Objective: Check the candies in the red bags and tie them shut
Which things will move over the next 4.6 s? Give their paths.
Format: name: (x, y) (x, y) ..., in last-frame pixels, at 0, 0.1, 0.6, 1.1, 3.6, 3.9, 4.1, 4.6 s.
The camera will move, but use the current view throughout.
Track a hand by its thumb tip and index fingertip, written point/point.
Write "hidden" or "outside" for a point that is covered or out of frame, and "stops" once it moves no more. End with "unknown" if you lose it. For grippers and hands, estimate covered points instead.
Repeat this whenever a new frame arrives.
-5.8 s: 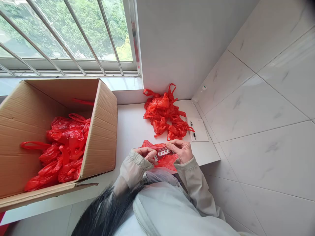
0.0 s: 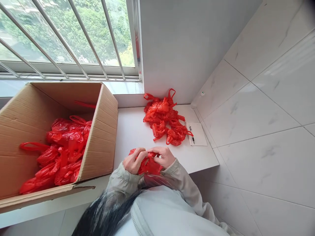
red plastic bag of candies: (158, 130) (158, 130) (158, 130) (158, 130) (147, 120) (155, 140) (150, 148) (162, 160)
left hand: (146, 155)/(147, 157) (145, 157)/(142, 160) (128, 164)/(128, 174) (136, 170)/(137, 169) unknown
right hand: (150, 158)/(144, 154) (152, 156)/(148, 156) (178, 148)/(175, 149) (171, 157)/(169, 145) (128, 118)/(129, 114) (155, 148)/(152, 145) (156, 157)/(151, 154) (167, 158)/(163, 161)

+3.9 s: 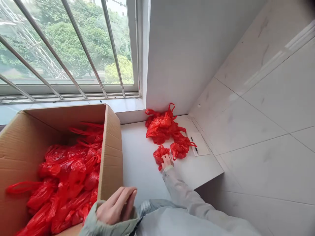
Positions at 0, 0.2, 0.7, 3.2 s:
red plastic bag of candies: (161, 155) (158, 165) (172, 177) (166, 172)
left hand: (130, 194)/(137, 188) (152, 176)/(155, 175) (173, 180)/(173, 168) (158, 179)/(156, 172)
right hand: (164, 164)/(160, 162) (166, 174)/(161, 172) (178, 174)/(175, 177) (176, 170)/(178, 169)

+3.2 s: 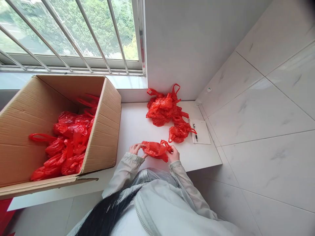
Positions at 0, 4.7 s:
red plastic bag of candies: (157, 150) (157, 158)
left hand: (146, 154)/(145, 148) (144, 162)/(148, 149)
right hand: (165, 150)/(167, 150) (155, 150)/(153, 152)

